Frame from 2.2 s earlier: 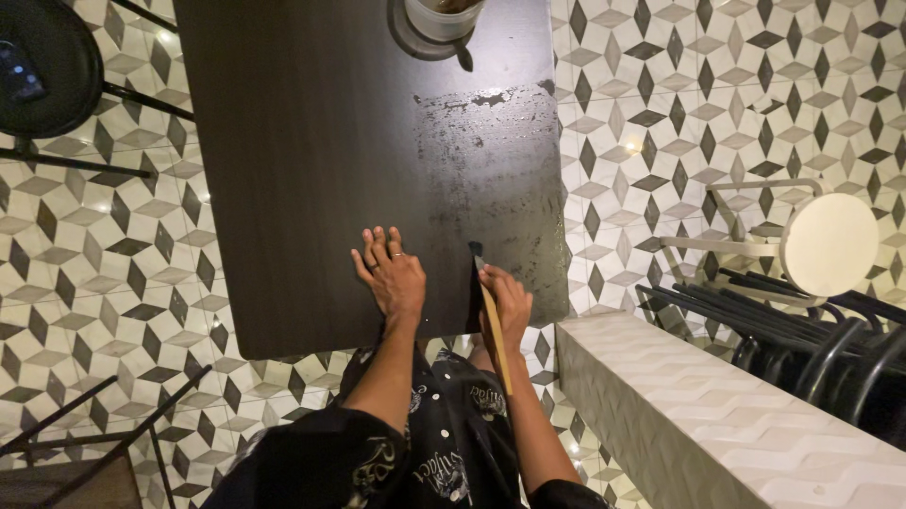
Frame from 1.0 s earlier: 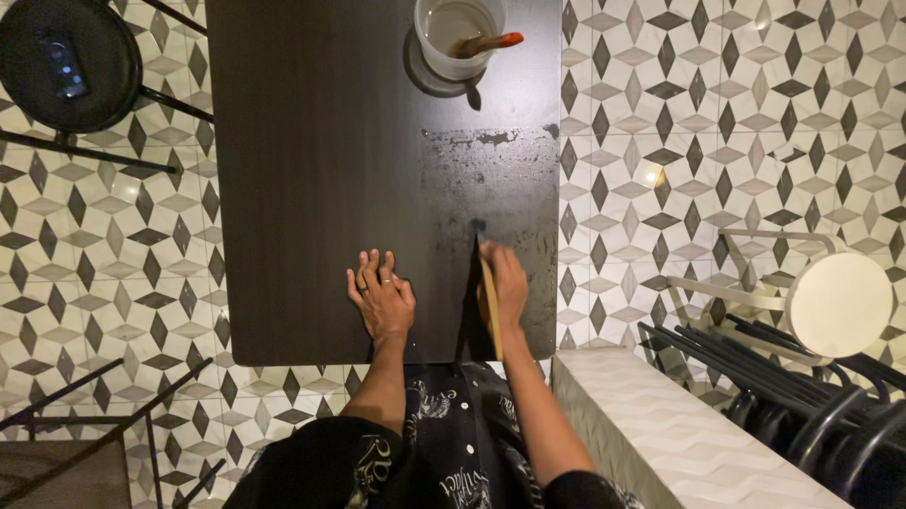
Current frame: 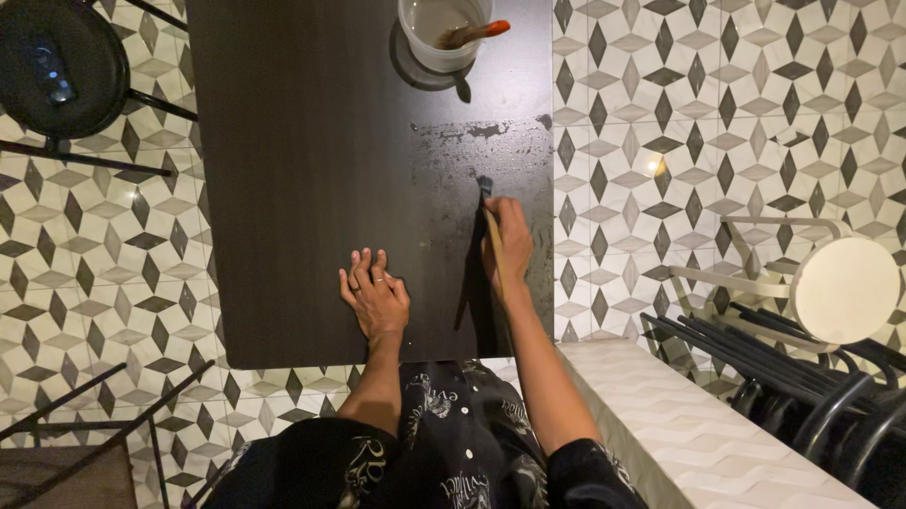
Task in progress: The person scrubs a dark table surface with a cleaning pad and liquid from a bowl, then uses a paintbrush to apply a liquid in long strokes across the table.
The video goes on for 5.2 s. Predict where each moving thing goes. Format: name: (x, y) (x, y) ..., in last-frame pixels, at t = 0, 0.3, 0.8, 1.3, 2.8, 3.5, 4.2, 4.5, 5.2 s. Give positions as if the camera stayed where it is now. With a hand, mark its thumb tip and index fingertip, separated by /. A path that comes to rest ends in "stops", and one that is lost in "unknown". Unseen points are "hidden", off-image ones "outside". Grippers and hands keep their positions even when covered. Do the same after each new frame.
long wooden-handled paintbrush: (495, 243) (502, 273) (507, 247) (519, 308) (545, 259) (550, 399) (566, 297) (577, 219) (573, 262)
right hand: (496, 220)/(489, 204) (505, 255)/(499, 236) (511, 229)/(503, 210) (522, 284)/(517, 264) (546, 240)/(541, 222) (548, 368)/(545, 354) (564, 268)/(558, 253) (568, 193)/(563, 186) (573, 239)/(564, 223)

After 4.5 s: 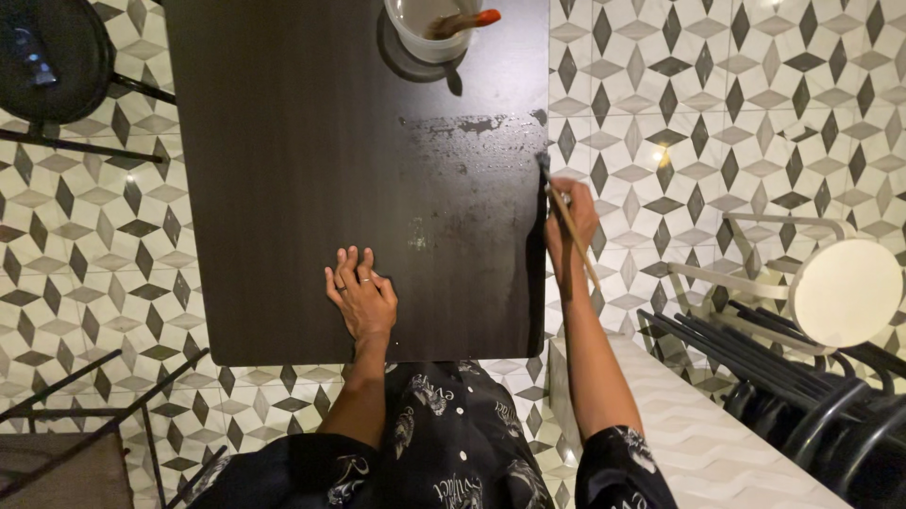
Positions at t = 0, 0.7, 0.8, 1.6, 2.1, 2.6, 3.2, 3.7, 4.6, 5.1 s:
long wooden-handled paintbrush: (569, 222) (562, 266) (557, 297) (535, 434) (458, 390) (463, 285) (477, 293) (458, 152) (437, 41) (437, 41)
left hand: (375, 274)/(367, 253) (375, 274)/(368, 252) (374, 274)/(367, 253) (376, 274)/(365, 256) (374, 274)/(366, 251) (375, 273)/(366, 251) (378, 276)/(366, 251) (371, 220)/(363, 213) outside outside
right hand: (560, 194)/(555, 187) (564, 243)/(555, 226) (560, 275)/(553, 257) (536, 398)/(534, 384) (439, 360)/(438, 351) (450, 262)/(446, 253) (450, 259)/(454, 252) (436, 105)/(446, 90) outside outside

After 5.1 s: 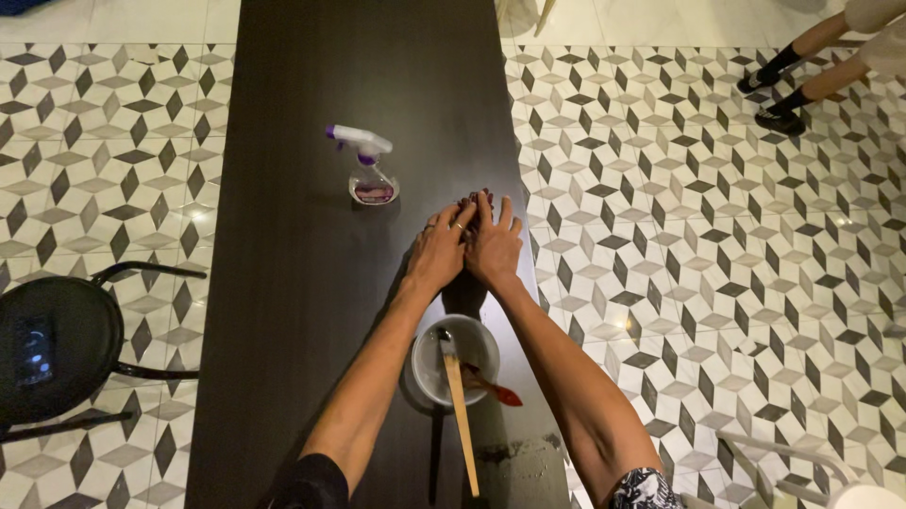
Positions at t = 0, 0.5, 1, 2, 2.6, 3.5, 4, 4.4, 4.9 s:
dark maroon cloth: (473, 212) (469, 239) (515, 289) outside outside (455, 505) (448, 414) (449, 422) (446, 490)
left hand: (461, 246)/(469, 208) (466, 275)/(457, 245) (446, 366)/(435, 326) outside outside outside (424, 455)/(436, 426) (418, 455)/(432, 433) outside
right hand: (470, 239)/(485, 195) (468, 260)/(477, 237) (559, 338)/(559, 305) outside outside outside (449, 445)/(444, 425) (453, 449)/(443, 444) outside

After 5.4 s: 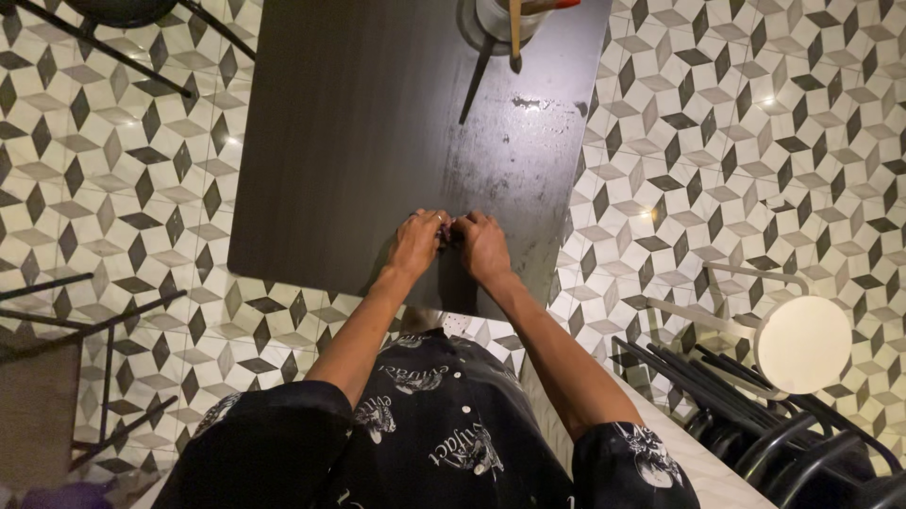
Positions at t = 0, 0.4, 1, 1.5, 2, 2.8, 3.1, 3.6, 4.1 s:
dark maroon cloth: (449, 232) (442, 289) (459, 278) (464, 239) (483, 142) (535, 111) (542, 128) (534, 203) (513, 275)
left hand: (435, 236)/(445, 224) (431, 295)/(432, 280) (459, 303)/(455, 295) (467, 263)/(472, 260) (497, 156)/(486, 150) (521, 112)/(527, 110) (532, 122)/(536, 123) (516, 202)/(522, 201) (492, 287)/(502, 277)
right hand: (465, 236)/(454, 225) (443, 298)/(442, 277) (464, 302)/(453, 298) (473, 259)/(457, 251) (490, 157)/(472, 152) (538, 117)/(533, 103) (553, 122)/(541, 117) (537, 213)/(535, 195) (515, 284)/(509, 268)

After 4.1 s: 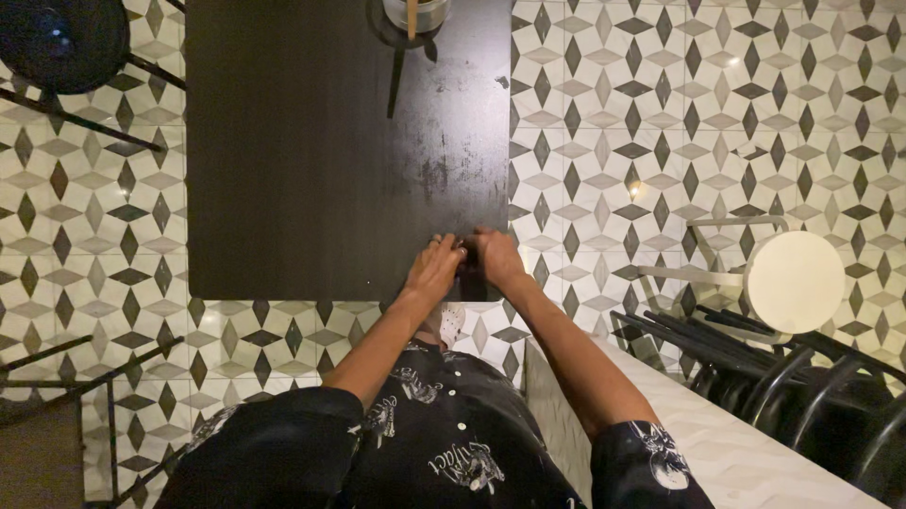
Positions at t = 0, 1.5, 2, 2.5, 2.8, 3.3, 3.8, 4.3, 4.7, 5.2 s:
dark maroon cloth: (469, 252) (494, 47) outside outside outside outside (449, 90) (425, 204) (384, 220) (369, 224)
left hand: (450, 267)/(459, 256) (480, 161)/(486, 167) (501, 92)/(499, 81) (467, 90)/(469, 82) (424, 99)/(420, 88) (425, 103)/(426, 110) (436, 158)/(440, 160) (452, 254)/(431, 247) (437, 260)/(419, 254) (437, 254)/(413, 251)
right hand: (470, 259)/(462, 245) (477, 140)/(481, 146) (501, 74)/(487, 71) (470, 70)/(457, 71) (428, 65)/(423, 70) (441, 92)/(424, 96) (465, 165)/(446, 162) (435, 231)/(423, 237) (419, 238)/(415, 241) (414, 238)/(405, 242)

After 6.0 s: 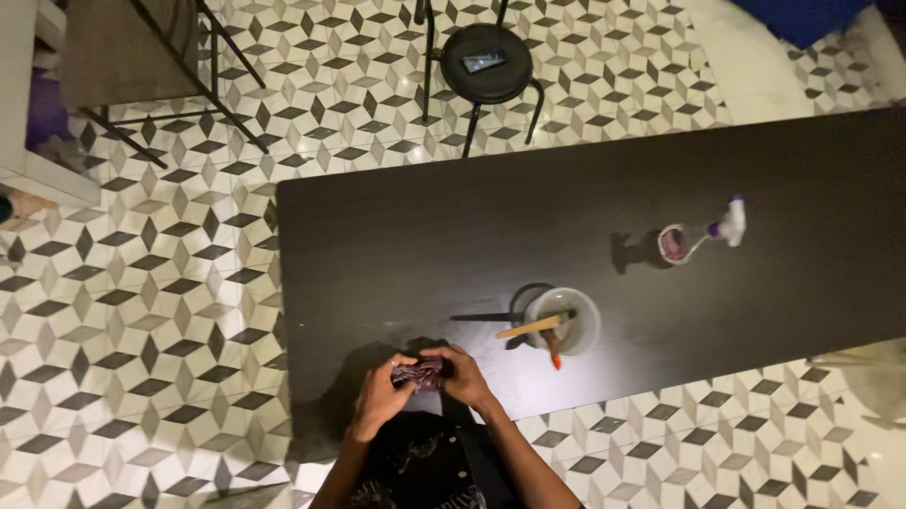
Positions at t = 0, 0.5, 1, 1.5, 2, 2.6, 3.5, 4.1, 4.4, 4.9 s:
long wooden-handled paintbrush: (537, 325) (537, 325) (537, 325) (537, 325) (541, 320) (546, 308) (587, 312) (541, 329) stops
short orange-tipped brush: (552, 346) (552, 346) (552, 346) (552, 346) (552, 346) (549, 328) (526, 313) (523, 323) (516, 327) (494, 324)
dark maroon cloth: (420, 372) (581, 365) (604, 346) (641, 359) (641, 359) (641, 359) (641, 359) (641, 359) (641, 359) (551, 303)
translucent plastic bowl: (563, 321) (563, 321) (563, 321) (564, 315) (539, 303) (532, 300) stops
left hand: (414, 381)/(413, 359) (500, 375)/(500, 351) (510, 362)/(487, 332) (539, 329)/(532, 311) (541, 337)/(529, 323) (557, 347)/(554, 326) (561, 338)/(561, 322) (533, 325)/(521, 315) (523, 333)/(516, 321) (494, 325)/(491, 317)
right hand: (426, 380)/(422, 351) (511, 378)/(513, 340) (550, 370)/(540, 360) (573, 344)/(555, 353) (559, 325)/(542, 331) (568, 317)/(548, 344) (623, 314)/(590, 345) (553, 343)/(546, 331) (555, 337)/(543, 338) (499, 387)/(491, 373)

